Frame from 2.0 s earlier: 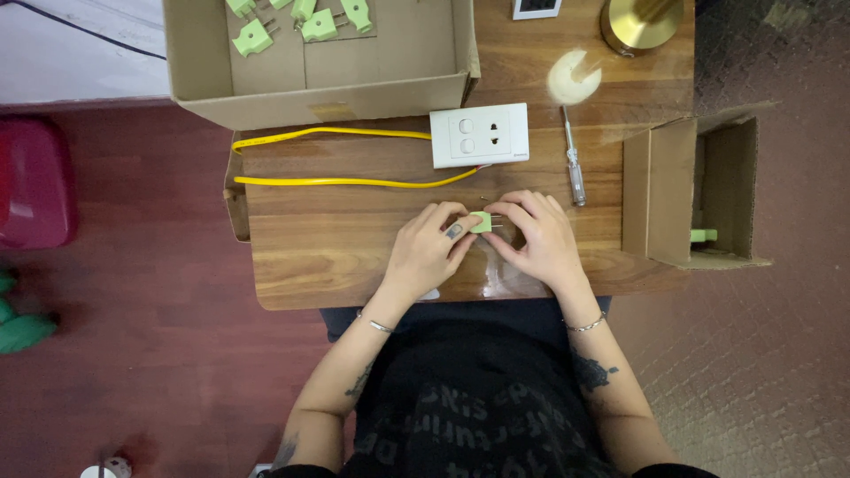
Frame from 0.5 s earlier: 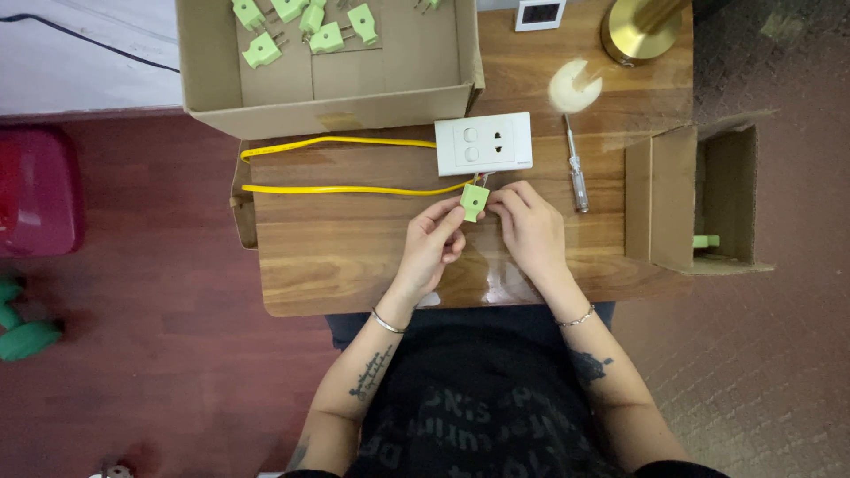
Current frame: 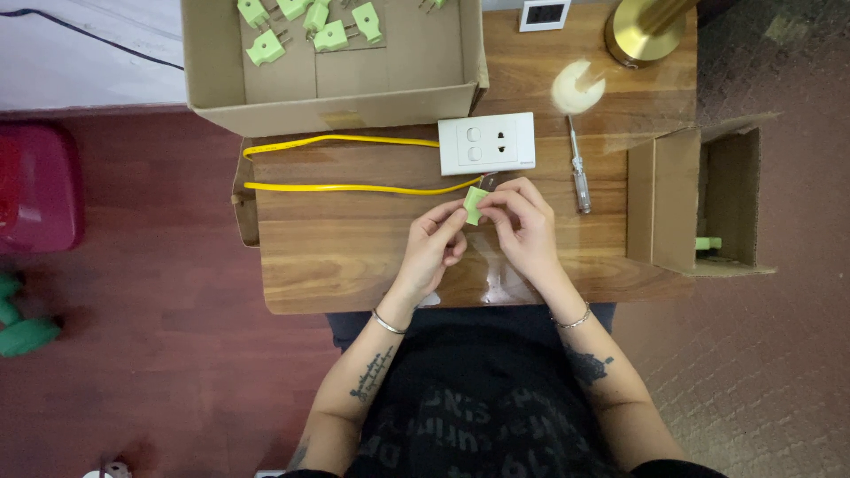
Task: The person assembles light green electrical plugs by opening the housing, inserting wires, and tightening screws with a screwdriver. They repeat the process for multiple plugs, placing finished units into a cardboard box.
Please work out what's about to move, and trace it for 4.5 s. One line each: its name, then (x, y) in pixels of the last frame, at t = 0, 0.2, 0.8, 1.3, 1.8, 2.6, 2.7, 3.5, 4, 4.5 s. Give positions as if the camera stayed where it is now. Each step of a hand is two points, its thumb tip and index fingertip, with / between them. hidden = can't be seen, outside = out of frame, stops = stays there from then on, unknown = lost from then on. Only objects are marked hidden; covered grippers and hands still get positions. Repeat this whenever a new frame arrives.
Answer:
clear-handled tester screwdriver: (578, 165) (578, 165) (577, 165) (582, 169) (544, 226) (517, 230) stops
right hand: (483, 203)/(482, 206) (484, 201)/(479, 204) (563, 186)/(579, 173) (587, 188)/(597, 187) (556, 244)/(558, 232) (539, 251)/(534, 237) (537, 244)/(533, 230) (534, 236)/(534, 220) (543, 235)/(539, 222) (544, 231)/(538, 219)

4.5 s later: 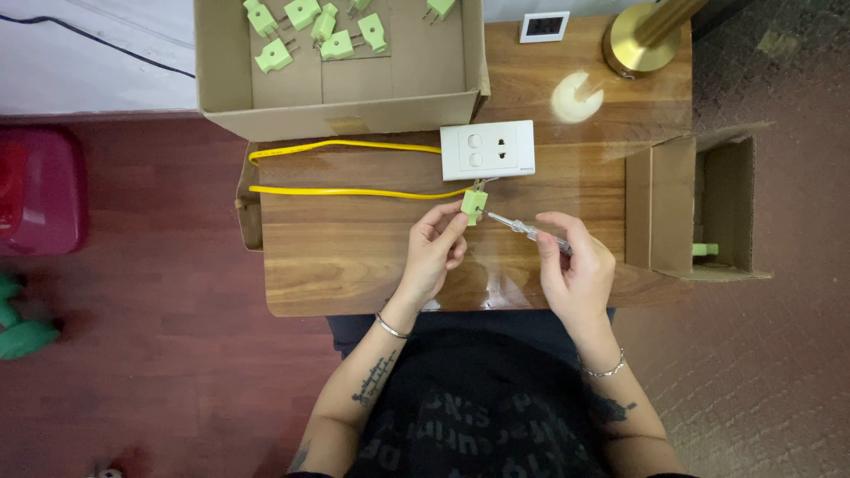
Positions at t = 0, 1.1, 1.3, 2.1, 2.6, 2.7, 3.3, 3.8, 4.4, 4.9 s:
right hand: (546, 234)/(540, 222) (541, 239)/(542, 219) (541, 236)/(545, 213) (540, 231)/(539, 218) (540, 241)/(538, 231) (539, 244)/(536, 234) (536, 248)/(530, 240) (526, 247)/(536, 246) (537, 250)/(535, 236) (525, 243)/(530, 237)

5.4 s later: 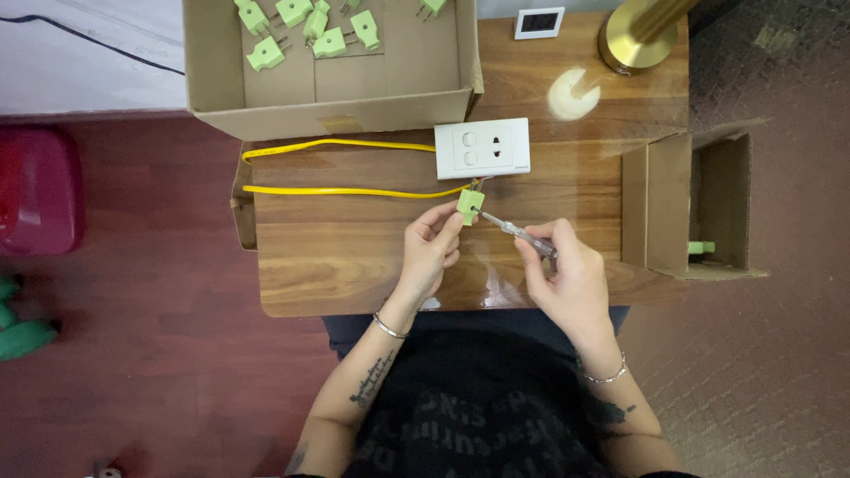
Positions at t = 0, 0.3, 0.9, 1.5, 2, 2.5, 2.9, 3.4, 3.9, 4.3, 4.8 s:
light green electrical plug: (470, 204) (467, 202) (465, 203) (484, 218) (634, 230) (757, 250) hidden hidden hidden hidden hidden
clear-handled tester screwdriver: (517, 232) (543, 219) (544, 180) (540, 185) stops
left hand: (462, 214)/(466, 200) (457, 212)/(463, 200) (454, 213)/(462, 200) (482, 232)/(486, 206) (625, 242)/(630, 218) (732, 252)/(748, 242) (683, 241)/(699, 244) (677, 250)/(682, 250) (646, 163)/(645, 181) outside outside
right hand: (521, 246)/(531, 238) (552, 232)/(564, 225) (543, 195)/(556, 196) (551, 186)/(558, 180) (579, 180)/(582, 173) (586, 183)/(585, 182) (583, 183)/(584, 179) (584, 182)/(583, 176) (609, 184)/(599, 179) (585, 186)/(584, 185) (584, 185)/(580, 183)

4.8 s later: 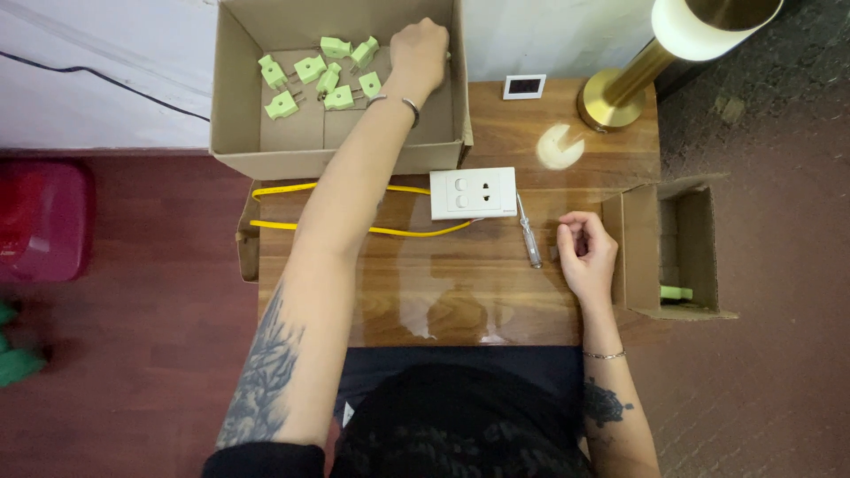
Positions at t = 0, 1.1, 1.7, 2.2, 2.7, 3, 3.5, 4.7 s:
left hand: (421, 60)/(432, 57) (477, 275)/(475, 247) stops
right hand: (565, 227)/(561, 225) (563, 229)/(560, 225) (558, 231)/(556, 226) (556, 230)/(554, 227) (560, 228)/(558, 225) (561, 228)/(559, 225) (561, 229)/(558, 224) (532, 245)/(548, 247)

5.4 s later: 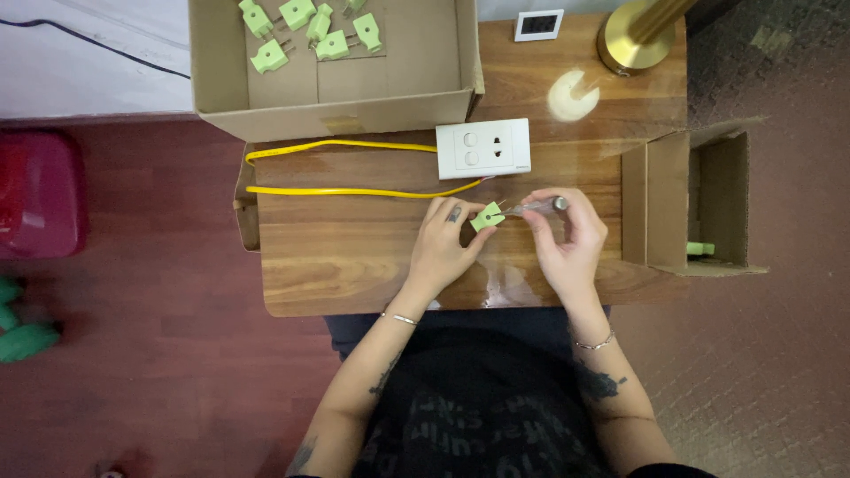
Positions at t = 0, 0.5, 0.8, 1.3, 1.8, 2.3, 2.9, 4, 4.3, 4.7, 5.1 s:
clear-handled tester screwdriver: (529, 208) (513, 206) (508, 205) (504, 218) (501, 216) (497, 220) (492, 211) (495, 220) (492, 213) (497, 220) (494, 209)
right hand: (521, 207)/(533, 199) (500, 205)/(513, 199) (495, 204)/(505, 198) (520, 214)/(489, 214) (483, 225)/(493, 208) (476, 238)/(485, 208) (491, 221)/(472, 195) (476, 235)/(489, 215) (494, 214)/(475, 210) (476, 233)/(485, 212) (496, 209)/(475, 201)

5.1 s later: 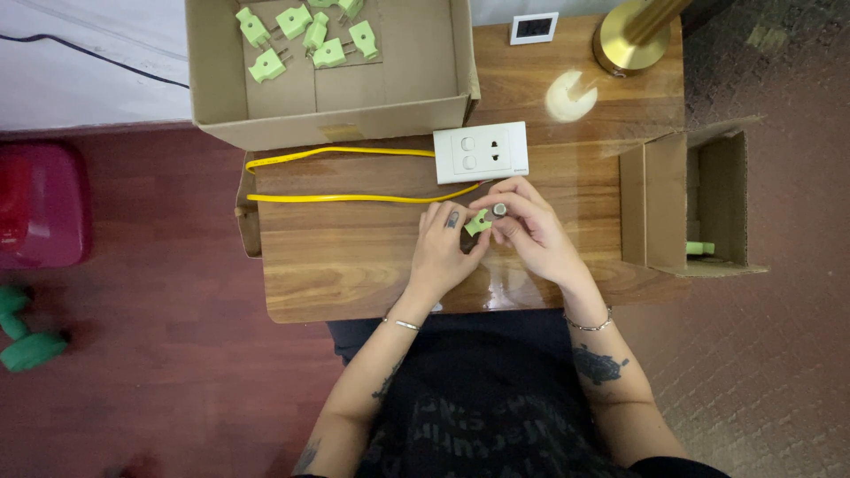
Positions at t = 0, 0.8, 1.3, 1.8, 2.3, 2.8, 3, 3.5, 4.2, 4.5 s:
clear-handled tester screwdriver: (493, 214) (488, 217) (561, 198) (565, 169) stops
right hand: (494, 213)/(474, 206) (481, 225)/(478, 210) (554, 199)/(570, 191) (565, 188)/(572, 189) (542, 199)/(541, 195) outside outside outside (529, 227)/(513, 213) (511, 213)/(502, 204)

